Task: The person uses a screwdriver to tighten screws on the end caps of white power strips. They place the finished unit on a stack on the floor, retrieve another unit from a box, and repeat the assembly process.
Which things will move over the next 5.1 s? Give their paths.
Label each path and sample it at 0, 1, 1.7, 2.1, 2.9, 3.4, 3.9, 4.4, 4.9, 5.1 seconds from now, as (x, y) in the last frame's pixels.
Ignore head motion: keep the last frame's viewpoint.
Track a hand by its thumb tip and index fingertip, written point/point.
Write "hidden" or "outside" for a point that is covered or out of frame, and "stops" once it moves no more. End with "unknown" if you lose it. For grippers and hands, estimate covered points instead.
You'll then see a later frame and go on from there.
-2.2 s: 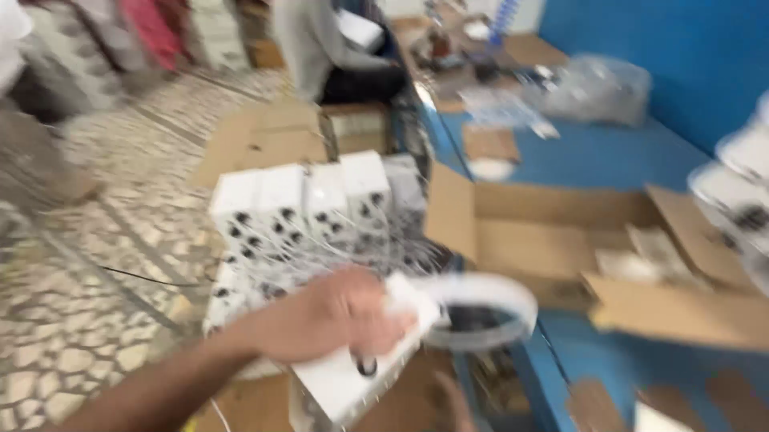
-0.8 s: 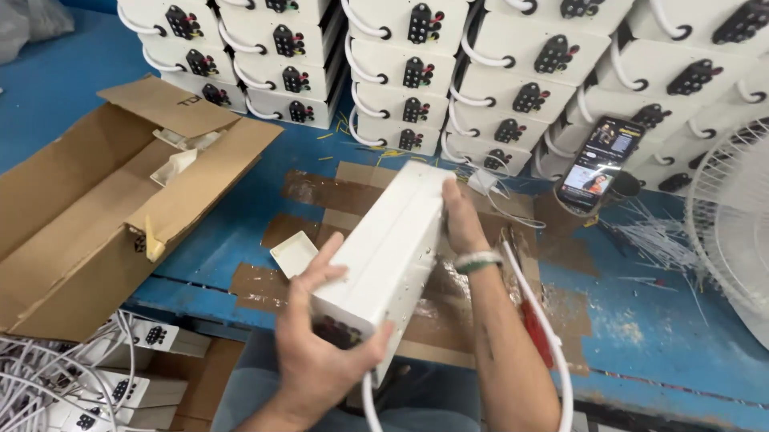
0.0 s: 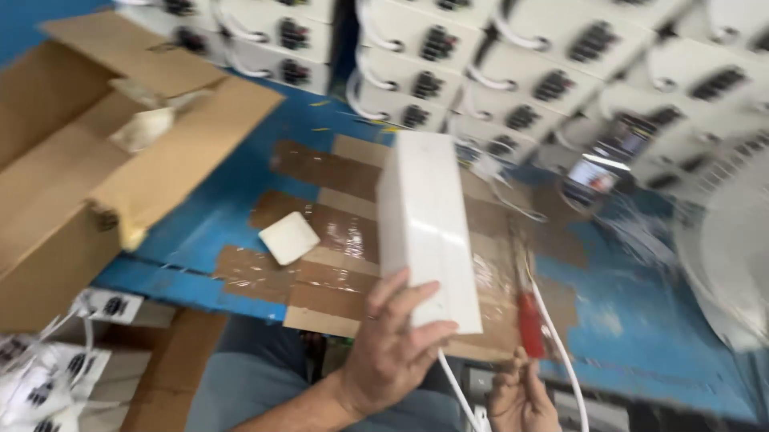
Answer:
white power strip with cord: (427, 234) (462, 232) (470, 227) stops
black smartphone: (607, 163) (607, 163) (607, 163) (607, 163) (607, 163) (607, 163) (603, 154) (660, 170) (488, 133) (485, 131)
left hand: (452, 348)/(453, 330) (446, 342)/(453, 319) (362, 332)/(350, 302) (363, 313)/(357, 297) (358, 306)/(354, 294) (354, 302)/(350, 293) (356, 295)/(351, 287) (352, 292)/(347, 286) (356, 291)/(351, 285) (342, 291)/(338, 286)

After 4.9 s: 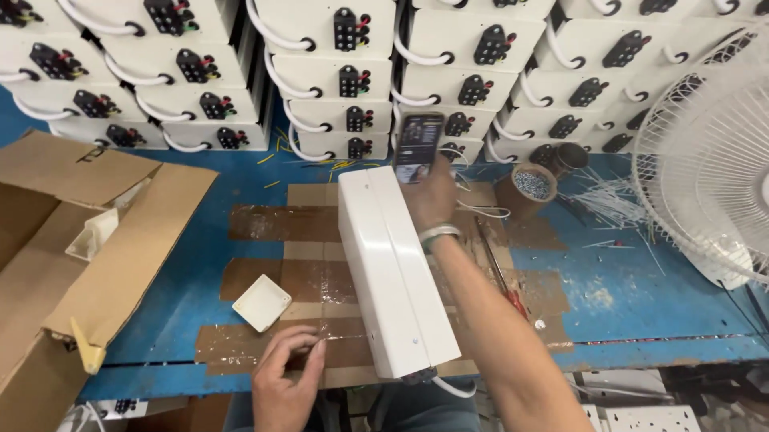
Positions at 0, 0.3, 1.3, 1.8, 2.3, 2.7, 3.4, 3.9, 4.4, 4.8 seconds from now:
black smartphone: (417, 148) (417, 143) (400, 144) (395, 142) (402, 138) stops
handful of small silver screws: hidden hidden hidden hidden hidden hidden hidden hidden (625, 240) (603, 278)
right hand: (389, 172)/(424, 160) (385, 167)/(433, 149) (387, 164)/(414, 154) (390, 166)/(417, 151) (479, 179)/(502, 167) (513, 174)/(522, 171) (521, 154)/(531, 172) (532, 140)/(540, 160) (645, 207)/(640, 233) (629, 242)/(616, 267)

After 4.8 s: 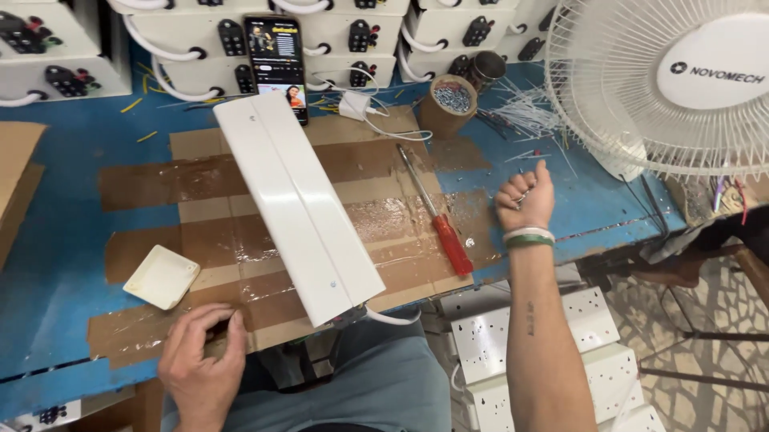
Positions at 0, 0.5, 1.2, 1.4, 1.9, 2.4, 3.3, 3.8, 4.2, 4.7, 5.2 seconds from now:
black smartphone: (276, 66) (276, 66) (276, 66) (276, 66) (276, 66) (276, 66) (276, 66) (261, 46) (343, 21) (468, 32) (467, 43)
handful of small silver screws: (521, 198) (503, 201) (472, 206) stops
right hand: (542, 159)/(532, 186) (447, 182)/(461, 191) (500, 200)/(493, 192) (502, 193)/(498, 185) (495, 192)/(483, 184) (481, 186)/(458, 180) (314, 94)/(337, 75) (251, 96)/(304, 62) (333, 71)/(383, 35) (437, 64)/(483, 47) (434, 75)/(479, 59)

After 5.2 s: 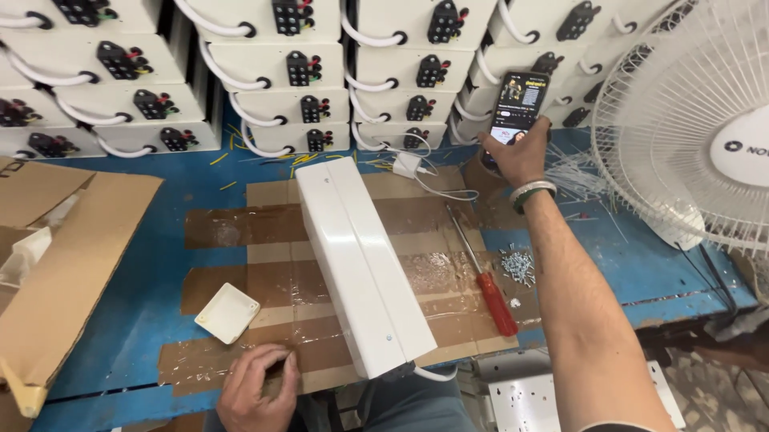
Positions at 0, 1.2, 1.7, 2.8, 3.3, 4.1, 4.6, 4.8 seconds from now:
black smartphone: (515, 115) (500, 145) stops
white plastic end cap: (227, 313) (227, 313) (227, 313) (226, 324) (253, 370) (300, 395) (254, 378) (242, 378)
red-handled screwdriver: (482, 274) (482, 274) (482, 274) (482, 274) (482, 274) (474, 271) (397, 408) (347, 425)
left hand: (293, 355)/(282, 350) outside/(404, 431) (408, 428)/(401, 425) (240, 356)/(236, 355) (228, 419)/(239, 411) (286, 388)/(302, 382) (225, 375)/(242, 366) (206, 375)/(228, 364)
right hand: (480, 135)/(525, 121) (542, 270)/(545, 264) (525, 259)/(533, 259) outside (280, 387)/(263, 367) (476, 293)/(487, 276) (422, 426)/(418, 383) outside/(374, 416)

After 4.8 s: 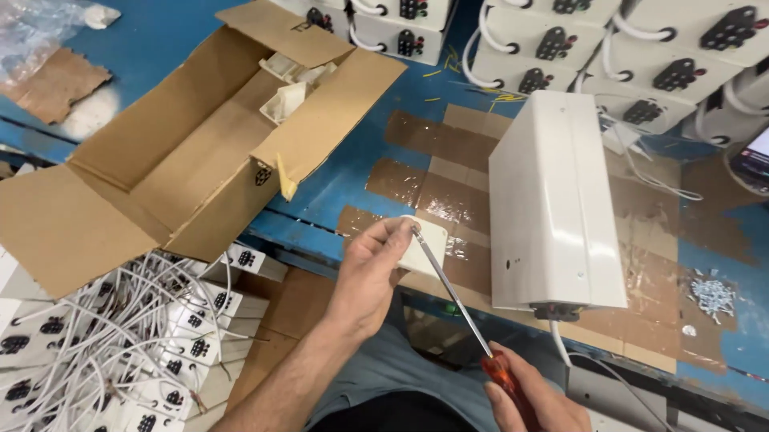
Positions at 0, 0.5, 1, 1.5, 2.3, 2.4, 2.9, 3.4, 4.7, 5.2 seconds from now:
white plastic end cap: (424, 246) (414, 242) (447, 250) (586, 366) (574, 327) (572, 327) (569, 332) (570, 338) (572, 299) (574, 302)
red-handled screwdriver: (476, 336) (485, 343) (493, 360) (693, 352) outside outside outside outside (591, 428) (617, 426)
left hand: (403, 228)/(418, 229) (407, 231)/(418, 231) (426, 243)/(440, 239) (532, 373)/(548, 351) (548, 334)/(546, 328) (548, 337)/(547, 323) (549, 341)/(548, 322) (550, 344)/(546, 312) (556, 304)/(545, 300) (550, 362)/(545, 341)
right hand: (488, 387)/(500, 344) (495, 391)/(509, 351) (512, 404)/(486, 392) (570, 388)/(610, 367) outside outside outside outside outside unknown

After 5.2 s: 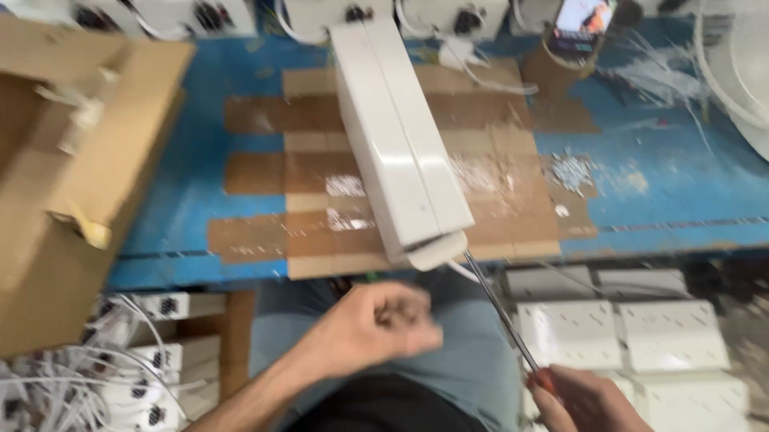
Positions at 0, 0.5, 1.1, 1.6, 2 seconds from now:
white power strip with cord: (399, 142) (419, 140) (382, 128) (390, 125) (392, 124)
white plastic end cap: (437, 251) (463, 237) (430, 219) (440, 216) (441, 214)
red-handled screwdriver: (522, 337) (543, 325) (517, 304) (536, 301) (538, 293)
left hand: (429, 319)/(428, 297) (401, 47)/(373, 18) (371, 15)/outside (377, 7)/outside (375, 5)/outside

